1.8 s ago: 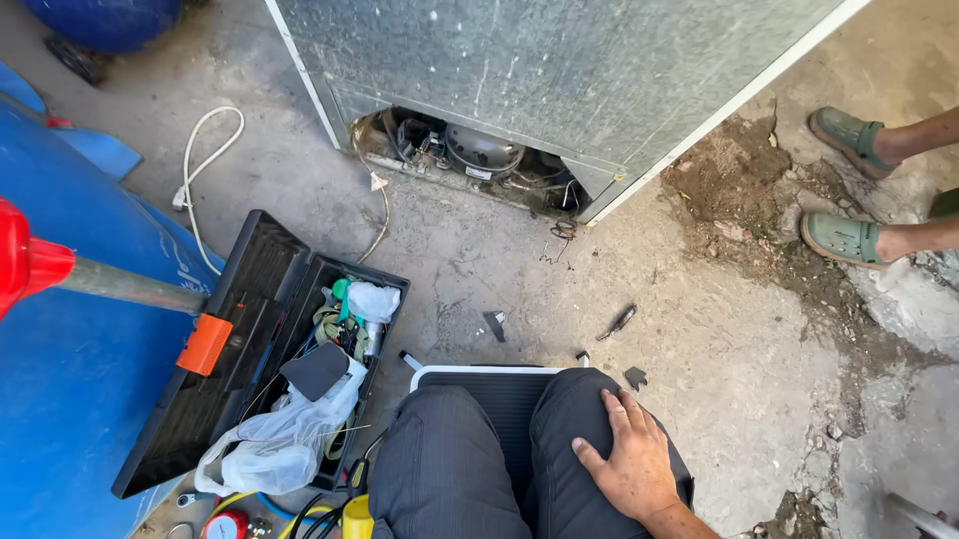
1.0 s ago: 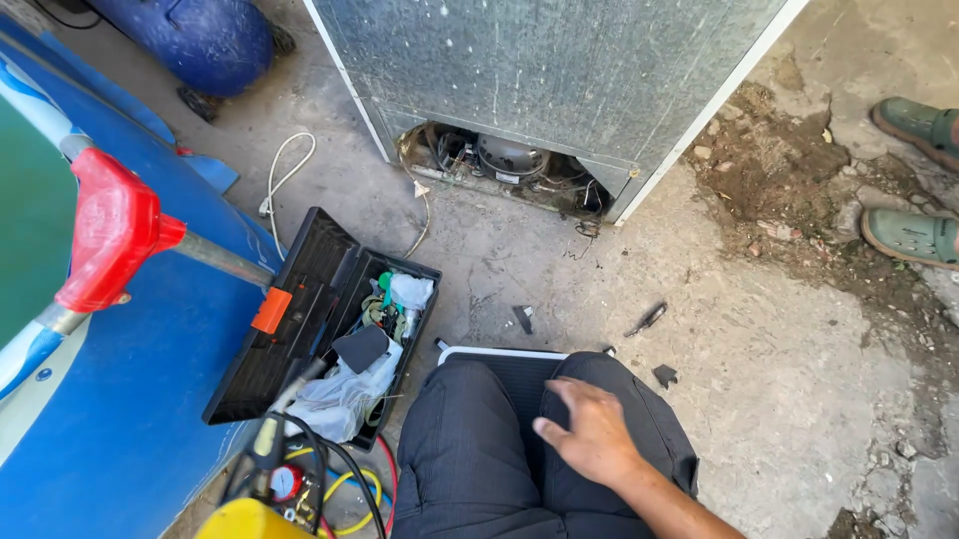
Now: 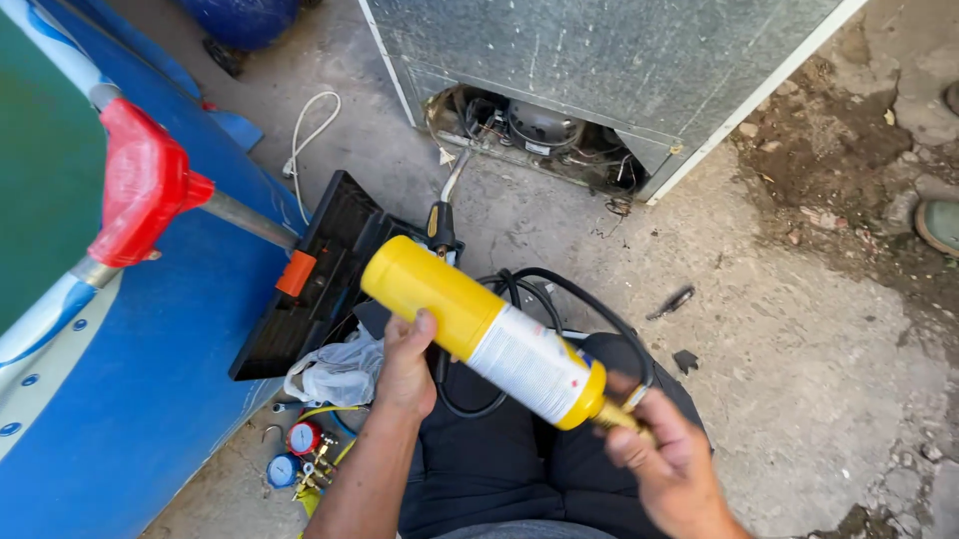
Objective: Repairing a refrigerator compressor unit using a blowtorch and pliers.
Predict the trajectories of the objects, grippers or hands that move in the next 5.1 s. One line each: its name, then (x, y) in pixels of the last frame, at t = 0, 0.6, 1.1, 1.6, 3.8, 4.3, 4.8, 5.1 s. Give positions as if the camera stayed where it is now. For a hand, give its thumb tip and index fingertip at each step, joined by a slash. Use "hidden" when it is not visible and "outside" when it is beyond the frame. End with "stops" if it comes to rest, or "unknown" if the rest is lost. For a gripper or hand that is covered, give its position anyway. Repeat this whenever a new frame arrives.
yellow gas cylinder: (482, 332) (618, 310) (611, 331) (553, 394) (557, 407) (550, 405) (554, 394) (555, 394)
black blowtorch with hose: (442, 240) (318, 260) (159, 270) (319, 253) (485, 252) (513, 274) stops
left hand: (430, 317)/(431, 292) (373, 321)/(355, 288) (213, 337)/(215, 249) (378, 322)/(360, 278) (472, 238)/(498, 267) (503, 260)/(523, 290) stops
right hand: (616, 436)/(616, 380) (709, 360)/(721, 338) (653, 353)/(667, 347) (559, 411)/(587, 406) (576, 438)/(589, 456) (549, 441)/(567, 448) (550, 430)/(558, 437) (555, 428)/(572, 434)

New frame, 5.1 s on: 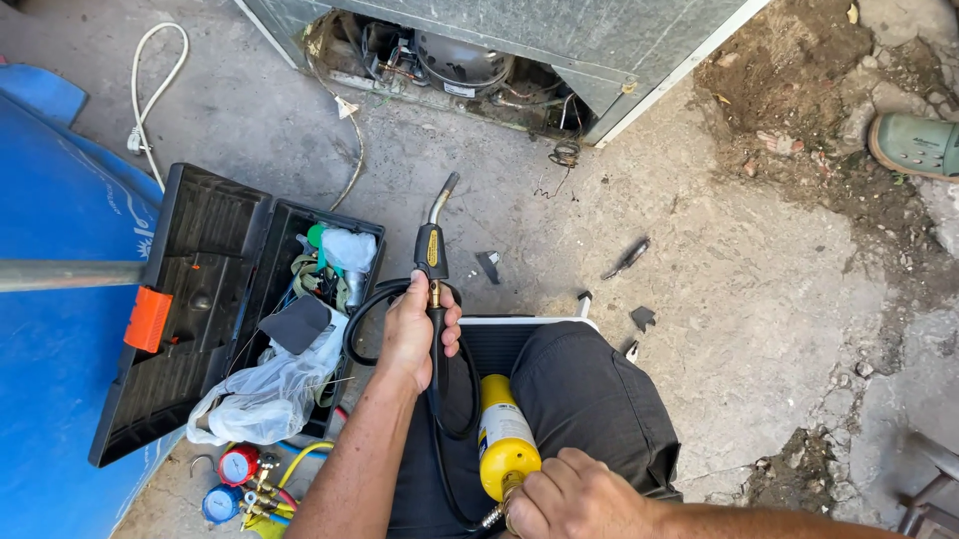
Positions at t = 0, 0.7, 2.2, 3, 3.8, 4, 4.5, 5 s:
black blowtorch with hose: (435, 284) (436, 285) (432, 294) (435, 294) (432, 296) (437, 288) (470, 228) (503, 184)
left hand: (418, 269)/(447, 302) (420, 270)/(452, 303) (418, 283)/(453, 309) (419, 280)/(448, 313) (415, 278)/(447, 317) (425, 274)/(453, 304) (485, 224)/(482, 238) (524, 190)/(511, 188)
right hand: (508, 495)/(529, 499) (508, 501)/(501, 488) (488, 536)/(517, 483) (511, 534)/(502, 482) (564, 386)/(564, 368) (568, 367)/(565, 352) (558, 329)/(562, 317) (546, 320)/(553, 313)

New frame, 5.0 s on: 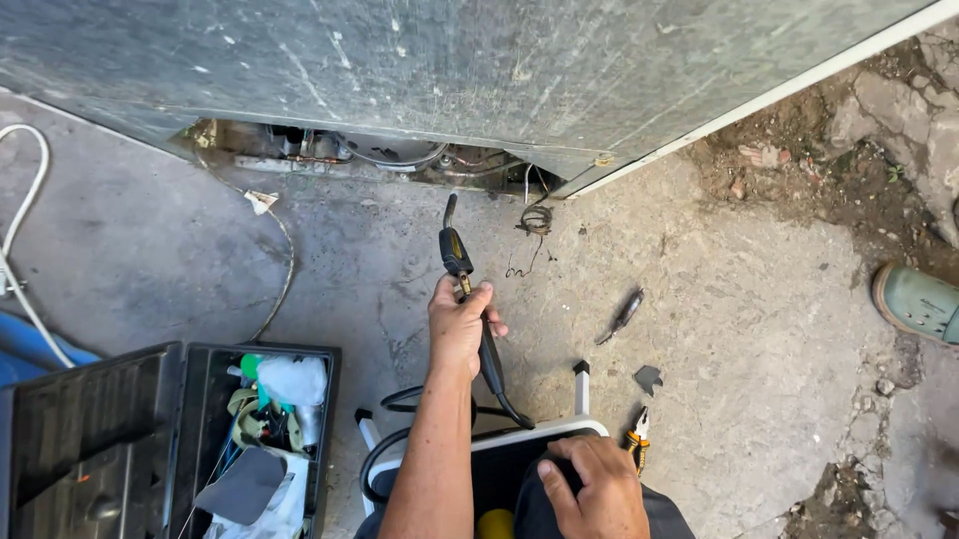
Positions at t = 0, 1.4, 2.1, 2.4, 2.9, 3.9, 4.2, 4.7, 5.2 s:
black blowtorch with hose: (465, 281) (446, 267) stops
left hand: (492, 285)/(475, 284) (466, 271)/(461, 281) (463, 271)/(458, 282) (463, 272)/(458, 281) (467, 273)/(463, 283) stops

